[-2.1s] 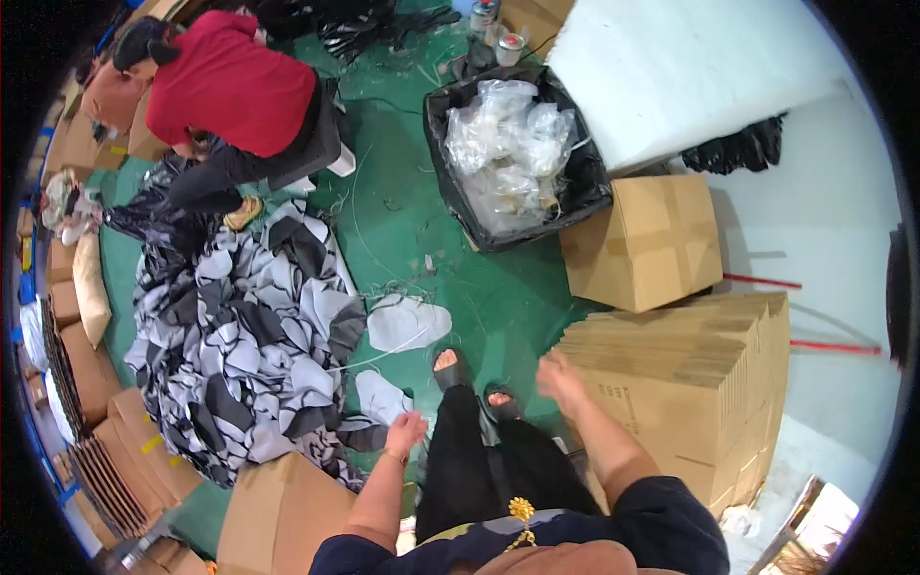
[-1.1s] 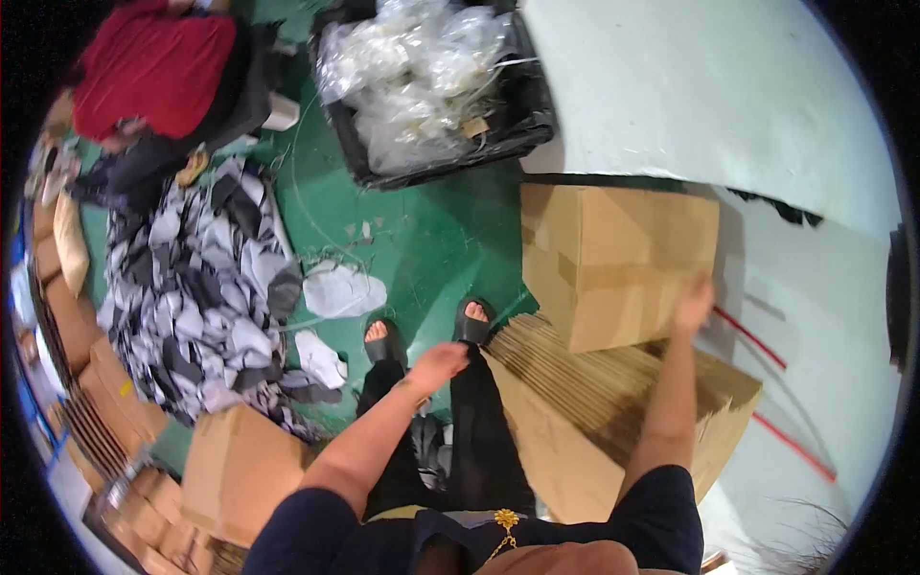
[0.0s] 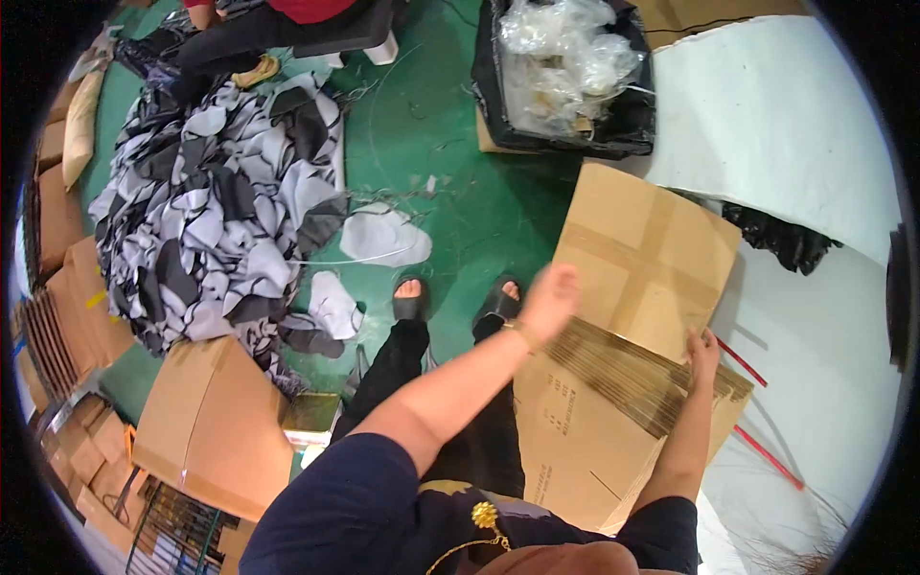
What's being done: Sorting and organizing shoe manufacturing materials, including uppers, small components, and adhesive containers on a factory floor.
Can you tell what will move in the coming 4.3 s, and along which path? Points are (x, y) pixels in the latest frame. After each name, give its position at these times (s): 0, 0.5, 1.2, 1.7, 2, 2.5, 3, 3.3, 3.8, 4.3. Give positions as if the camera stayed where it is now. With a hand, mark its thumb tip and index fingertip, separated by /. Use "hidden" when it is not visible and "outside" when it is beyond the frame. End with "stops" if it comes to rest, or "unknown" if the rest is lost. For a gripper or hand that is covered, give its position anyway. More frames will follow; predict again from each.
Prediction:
taped brown cardboard box: (644, 262) (658, 261) (423, 268) (350, 236) (352, 232) (353, 240) (346, 245) (357, 230) stops
green and gold adhesive tin with red handle: hidden hidden (640, 249) (640, 249) (640, 249) (647, 247) (642, 253) (639, 244) (628, 262) (513, 506)
left hand: (577, 290)/(571, 273) (587, 289)/(579, 262) (302, 344)/(284, 315) (359, 331)/(354, 300) (378, 349)/(371, 325) (384, 349)/(376, 335) (383, 361)/(370, 347) (396, 389)/(385, 380) (395, 456)/(394, 458) (406, 423)/(410, 423)
right hand: (692, 330)/(701, 325) (710, 331)/(713, 323) (525, 414)/(567, 338) (555, 314)/(553, 308) (694, 262)/(698, 262) (700, 241)/(705, 246) (680, 279)/(681, 290) (643, 270)/(651, 262) (644, 260)/(650, 268) (670, 469)/(676, 471)

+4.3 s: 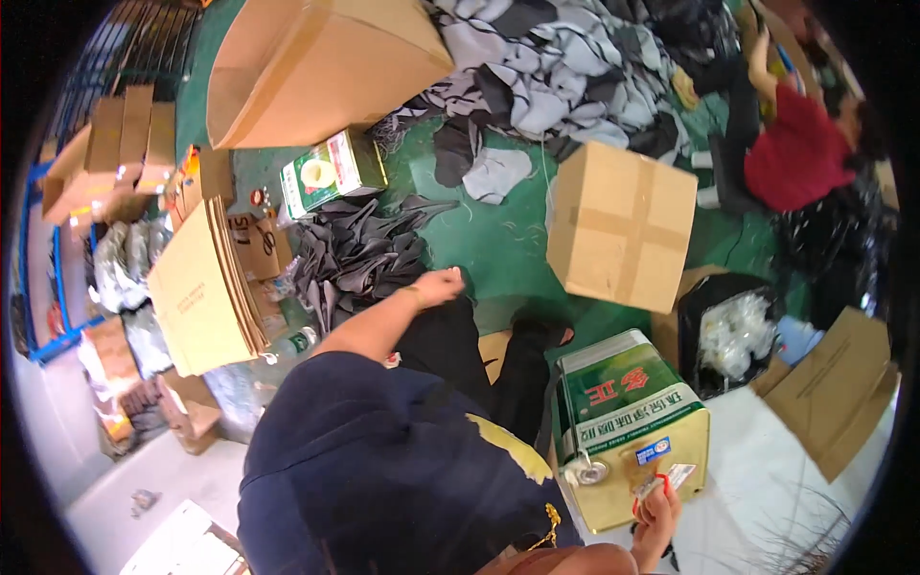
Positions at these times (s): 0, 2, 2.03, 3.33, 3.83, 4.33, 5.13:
green and gold adhesive tin with red handle: (630, 428) (311, 244) (310, 243) (265, 242) (263, 241) stops
left hand: (462, 292)/(459, 295) (332, 344)/(356, 333) (331, 345)/(354, 334) (262, 363)/(274, 353) (254, 363)/(270, 354) (254, 364)/(266, 356) (244, 359)/(256, 353)
right hand: (659, 489)/(655, 494) (284, 209)/(298, 202) (285, 207)/(298, 202) (285, 197)/(294, 203) stops

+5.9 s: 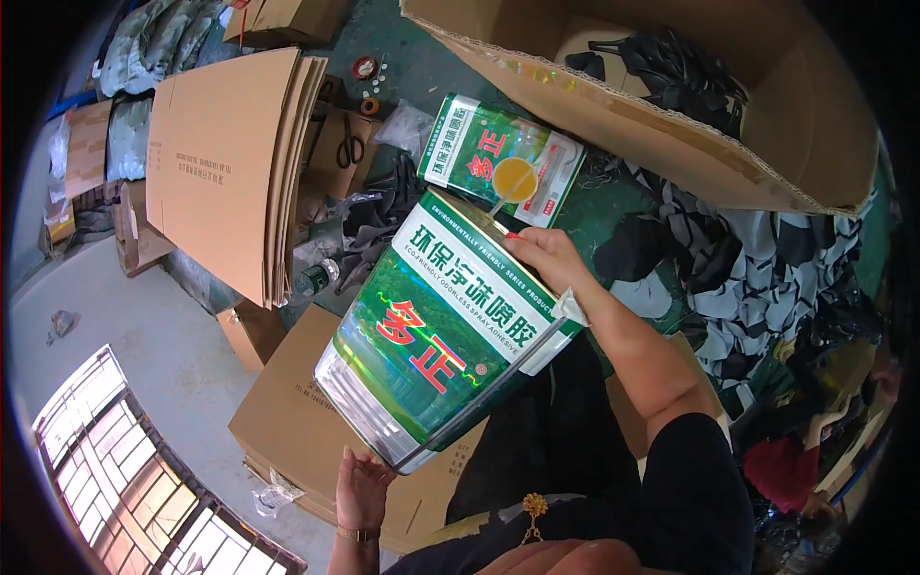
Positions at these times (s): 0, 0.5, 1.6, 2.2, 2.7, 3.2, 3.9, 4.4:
green and gold adhesive tin with red handle: (446, 328) (462, 303) (475, 300) (476, 302) (477, 303) (477, 303) (485, 298) (490, 297)
left hand: (340, 449)/(374, 456) (392, 398)/(427, 401) (408, 386)/(439, 390) (405, 389)/(436, 391) (404, 391)/(436, 394) (404, 392)/(436, 394) (412, 390)/(444, 395) (416, 388)/(449, 392)
right hand: (507, 243)/(505, 256) (487, 268)/(503, 272) (484, 280)/(508, 281) (490, 265)/(512, 265) (491, 262)/(512, 262) (493, 264)/(510, 259) (491, 275)/(515, 277) (486, 292)/(510, 289)

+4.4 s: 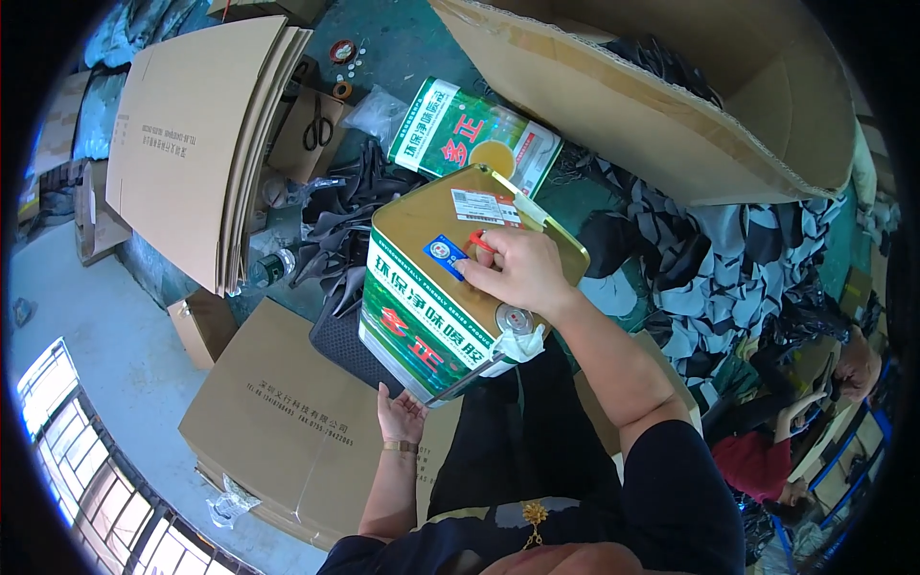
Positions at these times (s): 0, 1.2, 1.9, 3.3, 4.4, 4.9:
green and gold adhesive tin with red handle: (463, 282) (502, 336) (603, 395) (579, 350) stops
left hand: (378, 385)/(414, 389) (396, 352)/(429, 346) (509, 381)/(508, 377) (547, 385)/(542, 376) (551, 371)/(549, 365) (539, 375)/(538, 370)
right hand: (468, 267)/(494, 266) (522, 418)/(555, 410) (579, 432)/(595, 431) (567, 193)/(551, 163) (561, 156)/(552, 145) (609, 191)/(601, 178)

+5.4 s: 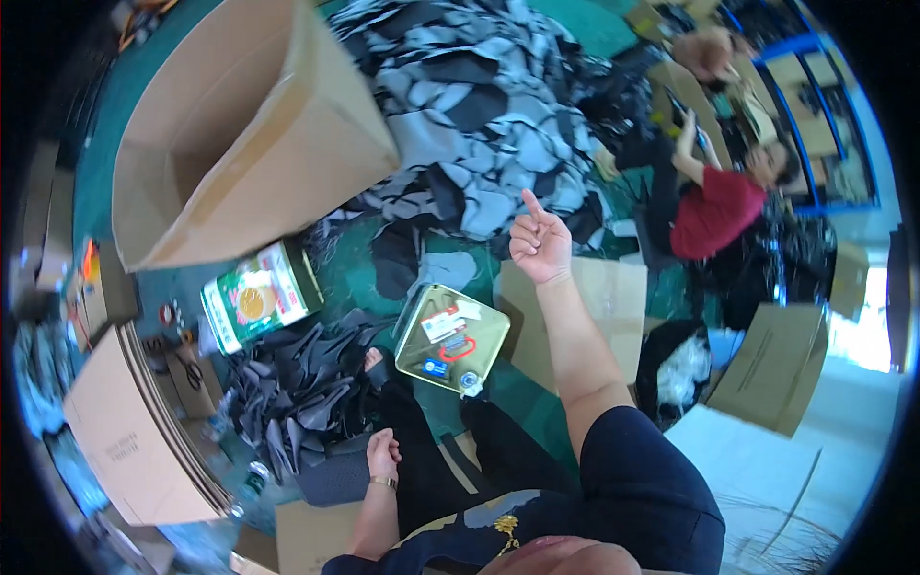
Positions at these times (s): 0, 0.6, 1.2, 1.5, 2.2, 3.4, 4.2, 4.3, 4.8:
left hand: (388, 432)/(390, 432) (414, 439)/(412, 441) (419, 432)/(417, 434) (417, 433)/(414, 435) (419, 435)/(418, 438) (431, 444)/(412, 432) unknown
right hand: (541, 213)/(528, 193) (648, 285)/(643, 287) (659, 283)/(650, 279) (658, 284)/(646, 279) (657, 281)/(643, 274) (585, 249)/(563, 243) (536, 251)/(518, 242) (535, 258)/(518, 249) (345, 288)/(326, 270)

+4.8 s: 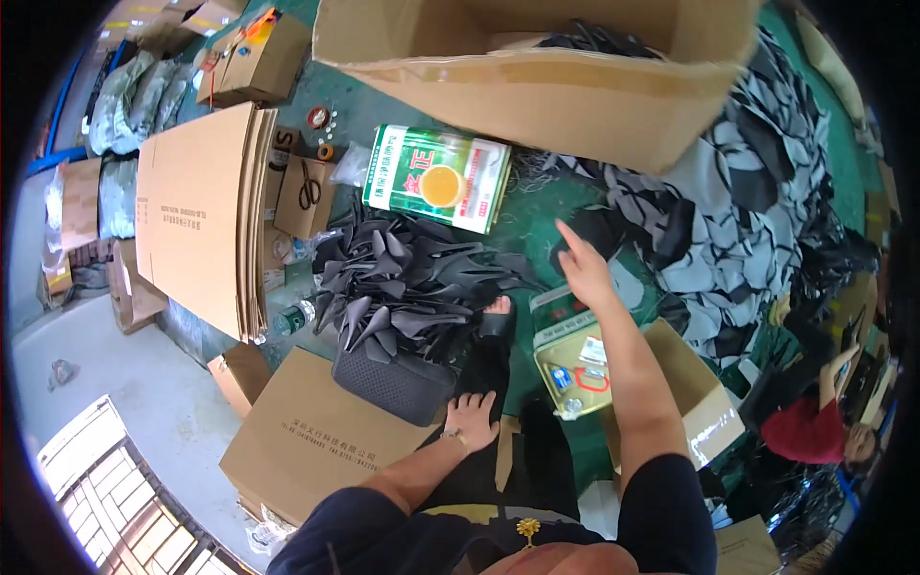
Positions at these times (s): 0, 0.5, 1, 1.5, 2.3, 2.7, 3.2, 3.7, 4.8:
left hand: (497, 423)/(491, 392) (489, 416)/(489, 380) (485, 419)/(491, 382) (495, 420)/(494, 394) (506, 421)/(504, 395) (506, 421)/(502, 396) (508, 420)/(503, 395) (519, 426)/(513, 405) (515, 428)/(508, 405)
right hand: (567, 257)/(563, 225) (492, 167)/(474, 152) (501, 160)/(494, 139) (691, 247)/(679, 227) (739, 409)/(737, 407) (736, 428)/(740, 411) (739, 435)/(747, 414) (744, 422)/(740, 407) (698, 396)/(720, 393)

